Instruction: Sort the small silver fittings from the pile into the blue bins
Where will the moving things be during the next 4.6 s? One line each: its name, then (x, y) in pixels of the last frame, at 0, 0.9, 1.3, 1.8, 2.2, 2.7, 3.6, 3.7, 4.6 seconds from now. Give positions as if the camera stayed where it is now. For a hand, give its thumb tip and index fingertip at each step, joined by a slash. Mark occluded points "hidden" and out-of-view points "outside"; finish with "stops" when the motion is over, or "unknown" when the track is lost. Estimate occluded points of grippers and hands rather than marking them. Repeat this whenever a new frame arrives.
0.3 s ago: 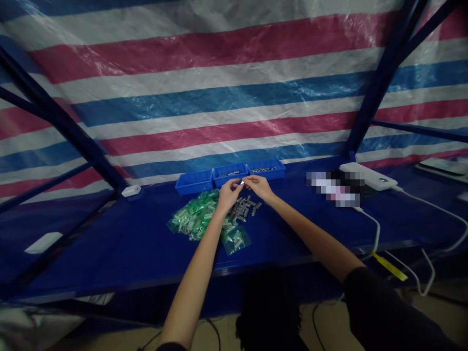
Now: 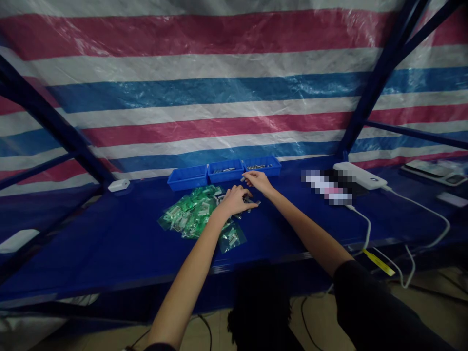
left hand: (259, 206)/(252, 200) (240, 178)/(239, 180) (235, 174)/(233, 175) (237, 176)/(237, 180) (254, 199)/(250, 198) (252, 199)/(248, 198) (236, 178)/(233, 185) (234, 174)/(233, 184) (238, 176)/(241, 184)
right hand: (244, 175)/(242, 177) (240, 173)/(237, 179) (233, 184)/(231, 188) (239, 174)/(235, 175) (244, 172)/(242, 173) (247, 176)/(241, 173) (242, 182)/(240, 181) (240, 177)/(237, 174) (239, 172)/(236, 173)

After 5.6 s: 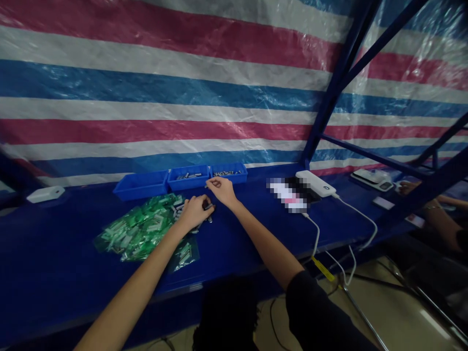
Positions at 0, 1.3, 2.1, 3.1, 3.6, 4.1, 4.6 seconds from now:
small silver fitting: hidden (196, 187) (212, 184) hidden hidden hidden hidden
small silver fitting: hidden hidden hidden (196, 190) (196, 188) (204, 184) (208, 184)
left hand: (214, 206)/(210, 207) (194, 185)/(196, 184) (214, 210)/(206, 212) (200, 190)/(199, 192) (196, 184)/(196, 189) (216, 216)/(212, 213) (216, 222)/(212, 219)
right hand: (207, 183)/(206, 184) (194, 190)/(193, 191) (211, 181)/(211, 185) (199, 188)/(192, 189) (198, 191)/(197, 188) (205, 183)/(203, 180) (208, 180)/(205, 178)

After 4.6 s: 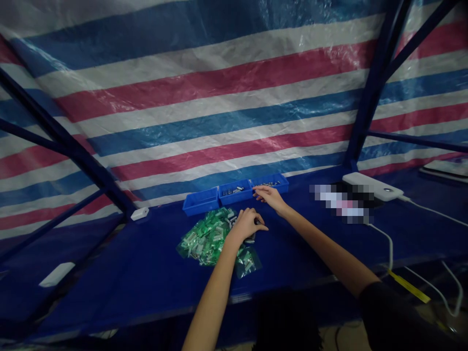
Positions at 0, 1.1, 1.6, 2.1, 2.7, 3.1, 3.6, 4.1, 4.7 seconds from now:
small silver fitting: hidden (245, 198) (249, 202) (239, 189) hidden hidden hidden hidden hidden
left hand: (269, 229)/(264, 226) (243, 195)/(247, 201) (252, 218)/(245, 219) (250, 218)/(248, 220) (247, 202)/(247, 199) (246, 200)/(247, 200) (258, 223)/(253, 224) (247, 210)/(246, 207) (242, 211)/(243, 206)
right hand: (256, 191)/(252, 189) (246, 203)/(244, 200) (249, 202)/(247, 199) (252, 191)/(248, 183) (249, 203)/(247, 198) (248, 204)/(245, 204) (255, 196)/(252, 198) (254, 197)/(251, 195) (254, 206)/(249, 203)

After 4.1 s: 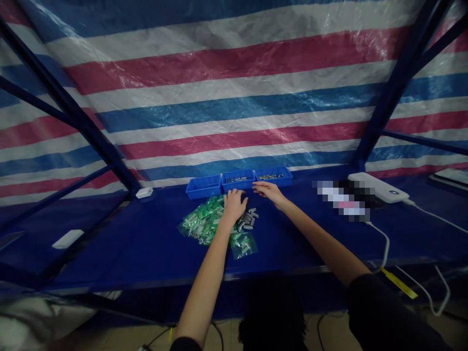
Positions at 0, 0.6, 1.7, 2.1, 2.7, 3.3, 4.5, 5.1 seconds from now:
small silver fitting: hidden hidden hidden hidden hidden hidden (247, 188) (244, 178)
left hand: (247, 199)/(246, 195) (242, 199)/(244, 195) (251, 189)/(246, 184) (258, 211)/(254, 211) (250, 189)/(250, 189) (261, 202)/(256, 198) (244, 185)/(246, 187) (230, 184)/(231, 183)
right hand: (256, 187)/(252, 184) (254, 196)/(250, 192) (251, 188)/(249, 188) (254, 182)/(253, 181) (250, 186)/(244, 191) (253, 184)/(252, 186) (248, 189)/(246, 188) (252, 182)/(249, 175)

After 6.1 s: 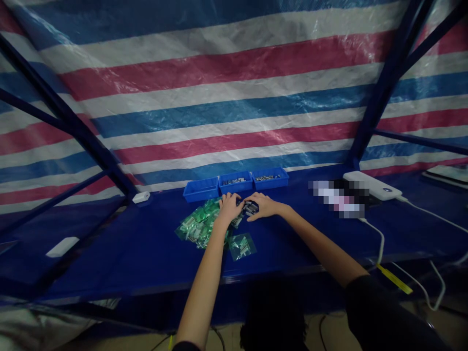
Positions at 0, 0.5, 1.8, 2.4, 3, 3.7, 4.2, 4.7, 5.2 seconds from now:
small silver fitting: hidden hidden hidden hidden hidden hidden (250, 200) (247, 190) (247, 189)
left hand: (243, 202)/(241, 201) (245, 201)/(246, 197) (246, 191)/(246, 199) (245, 189)/(248, 190) (251, 203)/(250, 202) (250, 206)/(249, 203) (249, 200)/(248, 201) (245, 190)/(248, 198) (247, 191)/(244, 196)
right hand: (248, 222)/(244, 202) (248, 212)/(243, 201) (249, 194)/(247, 191) (249, 189)/(248, 187) (251, 187)/(251, 188) (250, 201)/(248, 200) (254, 206)/(250, 202) (249, 192)/(246, 188) (249, 193)/(247, 190)

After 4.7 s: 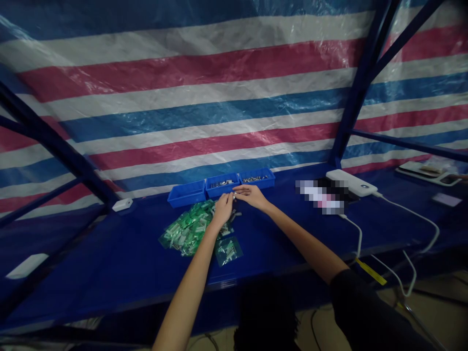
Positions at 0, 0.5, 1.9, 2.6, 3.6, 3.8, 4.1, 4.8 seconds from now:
small silver fitting: hidden hidden (230, 192) (240, 200) hidden hidden hidden hidden
left hand: (231, 193)/(236, 201) (233, 194)/(231, 199) (229, 191)/(230, 193) (231, 211)/(228, 211) (231, 195)/(231, 195) (229, 192)/(229, 193) (231, 202)/(227, 202) (235, 211)/(234, 207)

